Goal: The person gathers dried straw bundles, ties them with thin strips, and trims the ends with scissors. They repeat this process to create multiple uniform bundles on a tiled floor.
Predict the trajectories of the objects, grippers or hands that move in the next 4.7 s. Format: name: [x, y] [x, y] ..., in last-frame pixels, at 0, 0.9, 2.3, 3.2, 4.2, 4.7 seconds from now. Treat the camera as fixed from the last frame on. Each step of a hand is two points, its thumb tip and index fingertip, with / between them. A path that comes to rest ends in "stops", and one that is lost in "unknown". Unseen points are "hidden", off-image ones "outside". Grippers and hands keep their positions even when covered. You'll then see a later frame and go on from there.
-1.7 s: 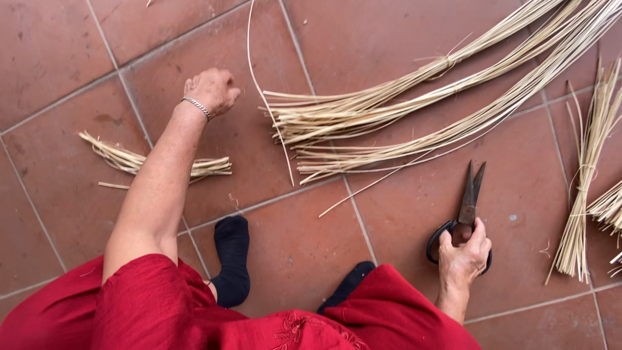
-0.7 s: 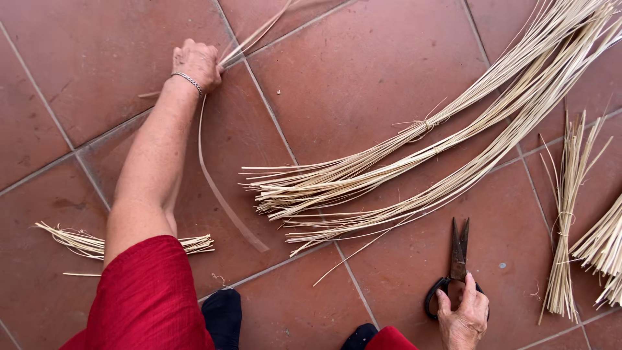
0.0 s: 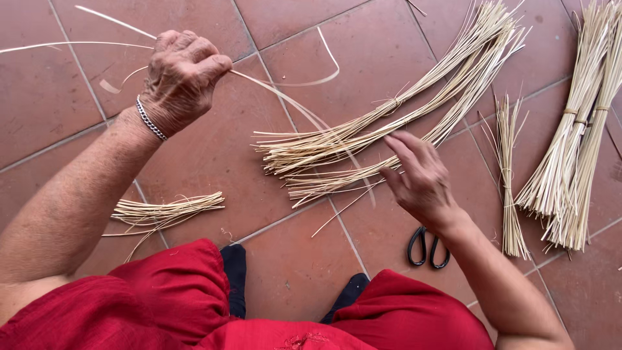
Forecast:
pair of long straw strips: [233, 72] [301, 96] [304, 140] [290, 137] [304, 141] [326, 130]
thin curved straw strand: [136, 71] [221, 106] [225, 172] [219, 189] stops
left hand: [225, 66]/[223, 72] [198, 87]/[202, 89] [234, 156]/[235, 143] [268, 177]/[282, 176] [262, 178]/[263, 181] [239, 193]/[245, 191]
right hand: [384, 172]/[393, 140] [323, 106]/[318, 105] [287, 151]/[276, 151] [313, 106]/[308, 101] [383, 88]/[380, 86] [361, 101]/[365, 89]

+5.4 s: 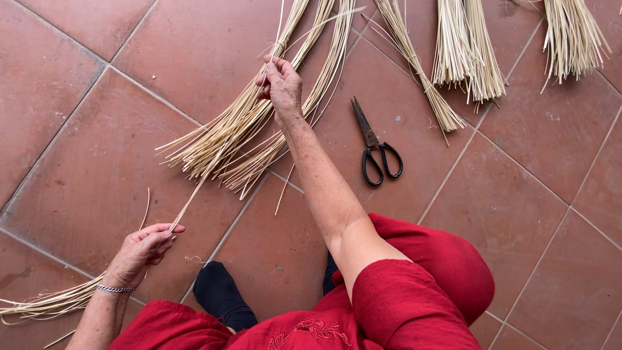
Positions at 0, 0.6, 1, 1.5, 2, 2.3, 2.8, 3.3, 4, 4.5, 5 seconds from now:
thick tied straw bundle: [450, 34] [450, 34] [450, 34] [450, 34] [442, 41] [444, 40] [403, 43] [336, 58] [289, 107] [265, 119] [260, 122]
pair of long straw strips: [243, 117] [248, 124] [251, 79] [357, 88] [329, 84] [250, 85] [132, 83] [134, 93] [124, 90] [90, 108] [95, 121]
left hand: [169, 234]/[181, 230] [173, 233]/[181, 226] [185, 225]/[192, 221] [294, 192]/[293, 194] [306, 188]/[308, 188] [279, 158]/[284, 154] [211, 132]/[208, 124] [232, 136]/[232, 136] [226, 113]/[219, 113] [202, 114]/[194, 115] [218, 118]/[203, 116]
right hand: [269, 60]/[263, 55] [274, 60]/[265, 55] outside/[246, 1] [380, 28]/[375, 24] [418, 62]/[445, 51] [443, 56]/[446, 51] [415, 72]/[415, 70] [352, 98]/[361, 70] [317, 138]/[311, 118] [301, 153]/[294, 142] [298, 155]/[291, 142]

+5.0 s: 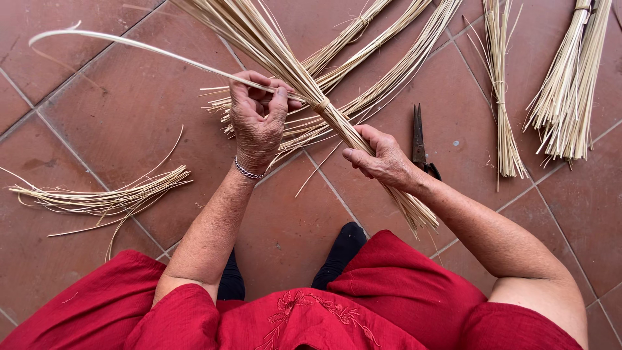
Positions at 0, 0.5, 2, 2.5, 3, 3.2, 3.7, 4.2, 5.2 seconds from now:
thick tied straw bundle: [323, 107] [321, 105] [317, 105] [316, 106] [315, 111] [315, 112] [311, 115] stops
pair of long straw strips: [160, 52] [163, 56] [165, 67] [168, 61] [172, 64] [174, 68] [183, 64] [182, 62] [199, 54]
left hand: [281, 88]/[266, 81] [284, 90]/[285, 84] [280, 91]/[281, 84] [295, 99]/[293, 93] [289, 98]/[291, 92] [290, 98]/[291, 93] [293, 100]/[295, 96] [294, 103]/[295, 97] [294, 101]/[295, 102]
right hand: [346, 152]/[343, 135] [345, 151]/[343, 133] [339, 152]/[340, 123] [341, 153]/[341, 121] [343, 155]/[341, 126] [343, 154]/[339, 127] [341, 155]/[337, 135] [342, 149]/[334, 133] [349, 140]/[341, 141]

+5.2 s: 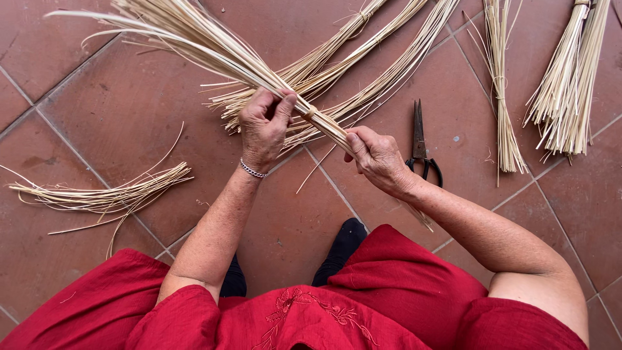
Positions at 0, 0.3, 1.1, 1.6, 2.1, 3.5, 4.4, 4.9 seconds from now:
thick tied straw bundle: [309, 113] [312, 107] [313, 98] [369, 119] [397, 48] outside [581, 65] [565, 70]
pair of long straw strips: [199, 51] [232, 41] [313, 114] [350, 131] [367, 134] hidden hidden hidden
left hand: [293, 97]/[295, 98] [291, 96]/[271, 80] [321, 129]/[320, 137] [350, 164]/[344, 172] [366, 192]/[359, 198] [336, 190]/[334, 194] [333, 203]/[332, 205] [306, 159]/[310, 158]
right hand: [349, 136]/[341, 137] [346, 137]/[334, 133] [344, 133]/[339, 128] [369, 88]/[364, 90] [393, 67]/[385, 72] [600, 42]/outside [511, 119]/[520, 122] [485, 115]/[496, 120]

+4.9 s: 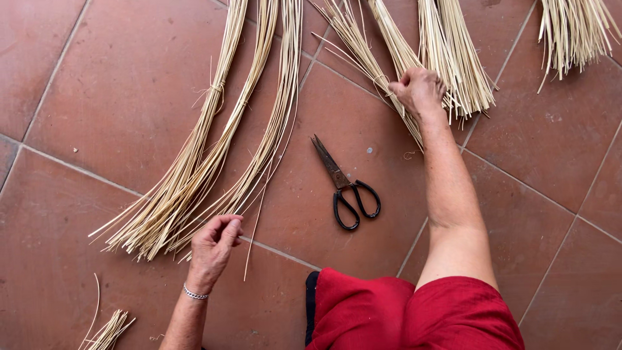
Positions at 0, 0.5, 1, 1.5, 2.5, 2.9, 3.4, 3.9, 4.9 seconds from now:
thick tied straw bundle: [400, 51] [377, 4] stops
long straw bundle with knotted tie: [216, 89] [216, 89] [234, 99] [246, 102] [200, 19] [198, 2] [196, 30] [197, 43] [197, 43]
long narrow straw bundle: [241, 102] [241, 102] [264, 101] [268, 98] [222, 0] [235, 3] [260, 26] [263, 48] [263, 48]
long loose straw bundle: [278, 119] [278, 119] [279, 117] [270, 104] outside [248, 3] [285, 22] [294, 50] [294, 50]
left hand: [236, 222]/[241, 218] [188, 193]/[157, 176] [251, 216]/[212, 191] [281, 217]/[257, 199] [266, 123]/[249, 103] [239, 95]/[247, 99] [232, 110]/[216, 98] [229, 124]/[220, 116] outside
right hand: [390, 88]/[402, 88] [376, 87]/[385, 77] [270, 158]/[282, 168] [265, 154]/[271, 154] [222, 31]/[227, 23] [246, 58]/[250, 57] [291, 44]/[300, 33] [225, 100]/[227, 60] [231, 129]/[232, 87]

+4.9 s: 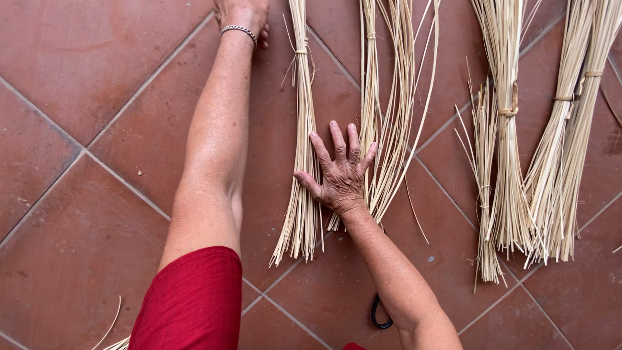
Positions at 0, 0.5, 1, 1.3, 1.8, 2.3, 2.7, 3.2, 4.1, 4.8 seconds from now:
slim short tied straw bundle: [484, 190] [484, 190] [484, 190] [478, 183] [480, 182] [342, 285] [291, 329] [281, 338] [267, 319] [271, 330]
single straight straw strip: hidden [249, 89] [225, 256] [227, 248] [258, 281] outside outside outside outside outside
left hand: outside/[263, 9] [270, 156]/[255, 131] [259, 270]/[256, 265] [276, 280]/[273, 273] [278, 277]/[282, 273] [247, 304]/[246, 289] [250, 323]/[250, 311] [249, 308]/[241, 297] [242, 273]/[251, 259] [234, 281]/[236, 269]
right hand: [295, 176]/[312, 136] [290, 169]/[308, 130] [325, 134]/[330, 122] [465, 158]/[474, 149] [464, 159]/[461, 160] [344, 264]/[333, 216] [303, 302]/[295, 251] [293, 304]/[285, 259] [289, 295]/[280, 256] [285, 312]/[274, 270]

